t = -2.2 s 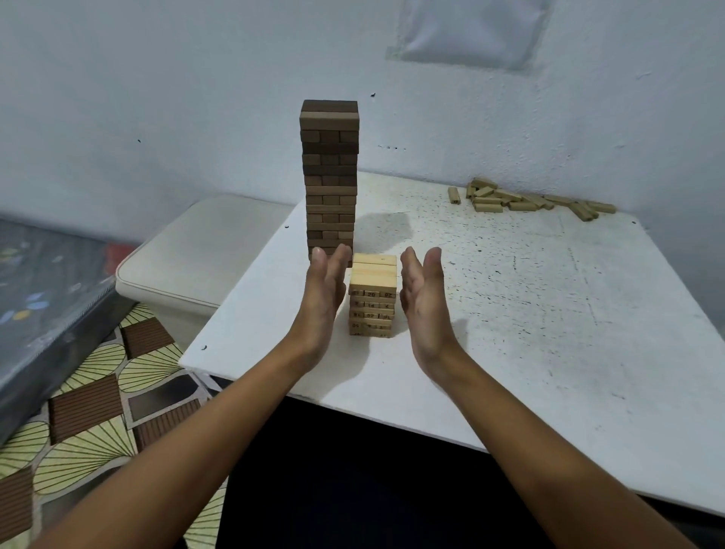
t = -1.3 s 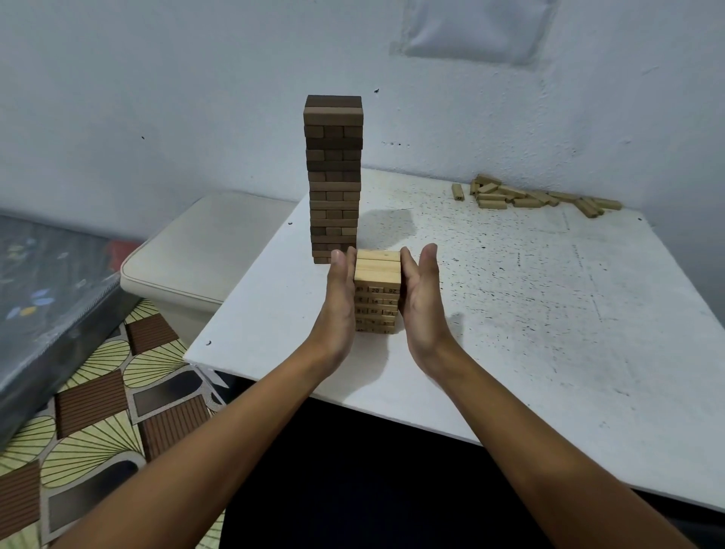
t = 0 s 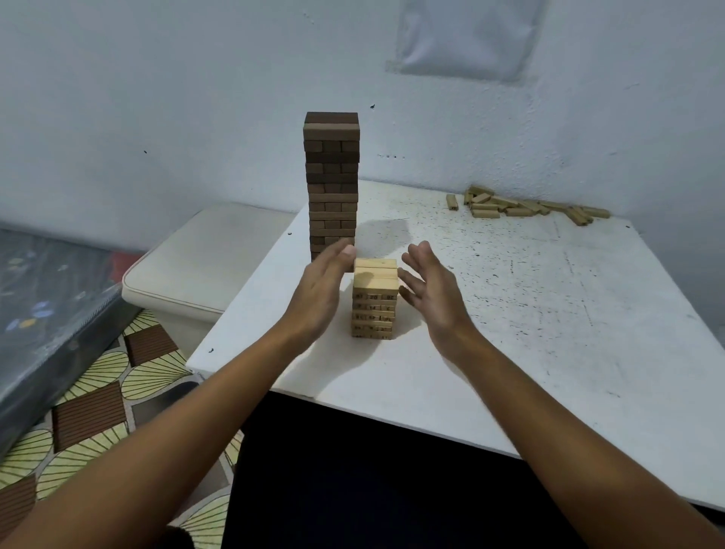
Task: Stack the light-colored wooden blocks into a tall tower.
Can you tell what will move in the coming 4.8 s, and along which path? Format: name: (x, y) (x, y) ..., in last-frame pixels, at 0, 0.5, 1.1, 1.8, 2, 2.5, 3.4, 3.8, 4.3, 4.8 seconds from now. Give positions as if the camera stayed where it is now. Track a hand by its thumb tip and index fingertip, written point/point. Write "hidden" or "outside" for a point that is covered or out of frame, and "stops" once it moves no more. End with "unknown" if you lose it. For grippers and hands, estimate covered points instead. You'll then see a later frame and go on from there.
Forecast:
row of three light wooden blocks: (583, 214) (583, 214) (583, 214) (583, 214) (582, 211) (587, 209) (585, 228) (587, 244) (588, 308) (533, 358)
left hand: (347, 248)/(366, 240) (435, 223)/(419, 195) (577, 273)/(564, 249) (566, 226)/(554, 210) (566, 228)/(549, 211) (584, 232)/(582, 215) (587, 236)/(580, 239) (583, 255)/(583, 262) (569, 314)/(569, 322) (521, 373)/(514, 374)
right hand: (417, 245)/(408, 245) (455, 229)/(467, 207) (591, 259)/(596, 240) (579, 234)/(582, 221) (576, 220)/(588, 203) (578, 219)/(581, 208) (600, 228)/(587, 218) (603, 254)/(591, 248) (592, 320)/(591, 326) (535, 369)/(527, 358)

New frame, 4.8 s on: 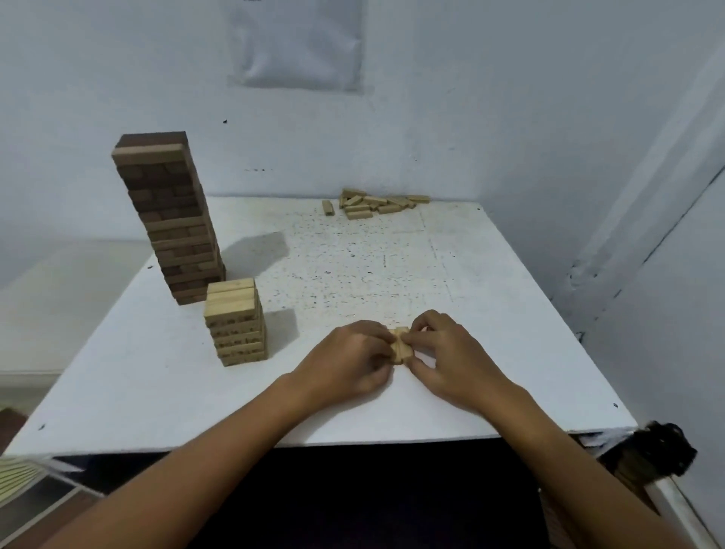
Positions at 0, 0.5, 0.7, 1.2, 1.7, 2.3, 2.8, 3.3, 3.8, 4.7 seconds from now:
row of three light wooden blocks: (400, 345) (349, 365) (345, 366) (346, 368) (346, 367) (348, 359) (277, 281) (220, 286) stops
left hand: (388, 362)/(388, 363) (343, 384)/(347, 361) (341, 384)/(346, 358) (343, 386)/(346, 353) (343, 386)/(339, 334) (350, 380)/(339, 323) (286, 302)/(271, 246) (224, 307)/(209, 257) (223, 307)/(214, 261) (225, 307)/(220, 262)
right hand: (405, 354)/(399, 345) (358, 377)/(349, 353) (356, 380)/(349, 356) (352, 385)/(343, 349) (352, 390)/(345, 337) (358, 381)/(345, 325) (290, 302)/(274, 246) (233, 304)/(219, 260) (231, 306)/(222, 265) (229, 310)/(221, 267)

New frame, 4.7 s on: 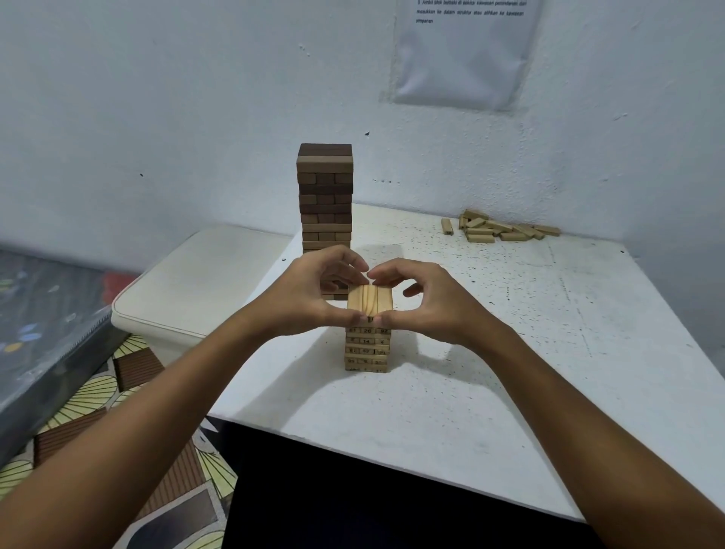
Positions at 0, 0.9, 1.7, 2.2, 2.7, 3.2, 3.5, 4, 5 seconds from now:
row of three light wooden blocks: (531, 231) (531, 231) (531, 231) (531, 231) (531, 231) (536, 228) (536, 230) (538, 241) (552, 304)
left hand: (369, 317)/(366, 271) (365, 317)/(365, 274) (454, 282)/(454, 256) (563, 318)/(563, 291) (539, 264)/(533, 250) (544, 248)/(535, 224) (545, 247)/(536, 239) (553, 263)/(544, 265) (548, 311)/(548, 319)
right hand: (372, 320)/(366, 276) (372, 319)/(362, 280) (465, 271)/(459, 254) (585, 301)/(579, 283) (569, 258)/(564, 248) (546, 242)/(537, 227) (546, 246)/(536, 250) (547, 248)/(533, 238) (562, 291)/(551, 284)

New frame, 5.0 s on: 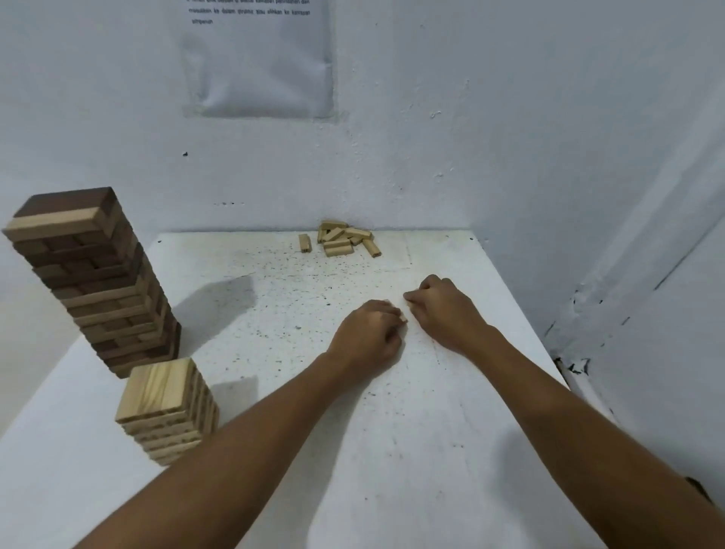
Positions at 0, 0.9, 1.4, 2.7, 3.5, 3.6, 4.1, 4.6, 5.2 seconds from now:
row of three light wooden blocks: (404, 315) (359, 435) (351, 453) (338, 463) (332, 467) (334, 466) (334, 466) (335, 466) (308, 431)
left hand: (399, 326)/(403, 332) (346, 459)/(351, 447) (341, 484)/(333, 469) (323, 461)/(337, 397) (282, 426)/(307, 378) (310, 434)/(311, 382) (323, 490)/(329, 394) (324, 486)/(331, 404) (300, 451)/(292, 371)
right hand: (413, 299)/(405, 291) (374, 425)/(373, 425) (374, 446)/(354, 418) (372, 414)/(359, 389) (381, 411)/(378, 361) (366, 400)/(375, 364) (348, 496)/(351, 393) (347, 493)/(351, 393) (325, 452)/(331, 340)

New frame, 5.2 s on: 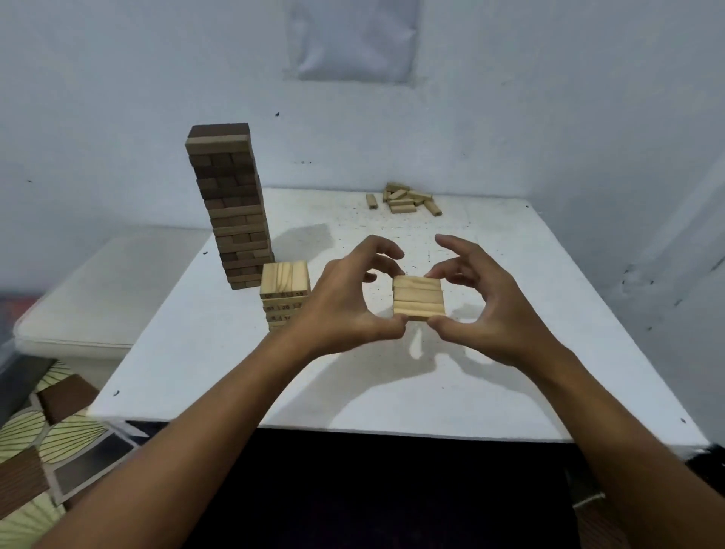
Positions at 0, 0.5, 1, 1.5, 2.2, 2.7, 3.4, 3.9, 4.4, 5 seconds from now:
row of three light wooden blocks: (418, 298) (307, 247) (283, 264) (283, 268) (286, 271) stops
left hand: (406, 319)/(401, 259) (298, 269)/(284, 210) (274, 283)/(261, 233) (274, 284)/(261, 237) (275, 289)/(266, 248) (268, 286)/(269, 246) (224, 254)/(287, 252) (229, 254)/(289, 249) (235, 258)/(288, 249) (235, 259)/(292, 250)
right hand: (426, 322)/(431, 240) (320, 268)/(312, 193) (291, 281)/(285, 215) (290, 285)/(285, 219) (291, 288)/(285, 220) (298, 267)/(307, 228) (322, 251)/(271, 273) (315, 256)/(266, 280) (310, 255)/(267, 279) (311, 258)/(270, 285)

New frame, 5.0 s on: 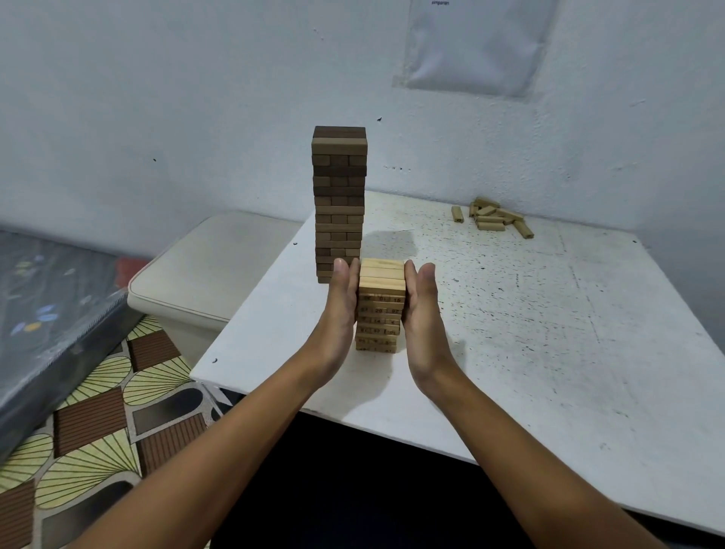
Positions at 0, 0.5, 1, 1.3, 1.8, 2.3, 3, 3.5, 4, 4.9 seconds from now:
left hand: (346, 258)/(391, 256) (367, 336)/(355, 281) (368, 340)/(363, 274) (370, 340)/(361, 279) (372, 333)/(363, 279) (372, 333)/(364, 278) (374, 321)/(373, 283) (373, 330)/(370, 277) (371, 331)/(363, 279) (373, 330)/(362, 280)
right hand: (415, 268)/(373, 287) (419, 317)/(424, 277) (393, 350)/(413, 277) (392, 346)/(415, 276) (390, 344)/(414, 270) (385, 331)/(417, 258) (383, 328)/(414, 256) (382, 331)/(414, 257) (374, 334)/(410, 253) (369, 332)/(406, 254)

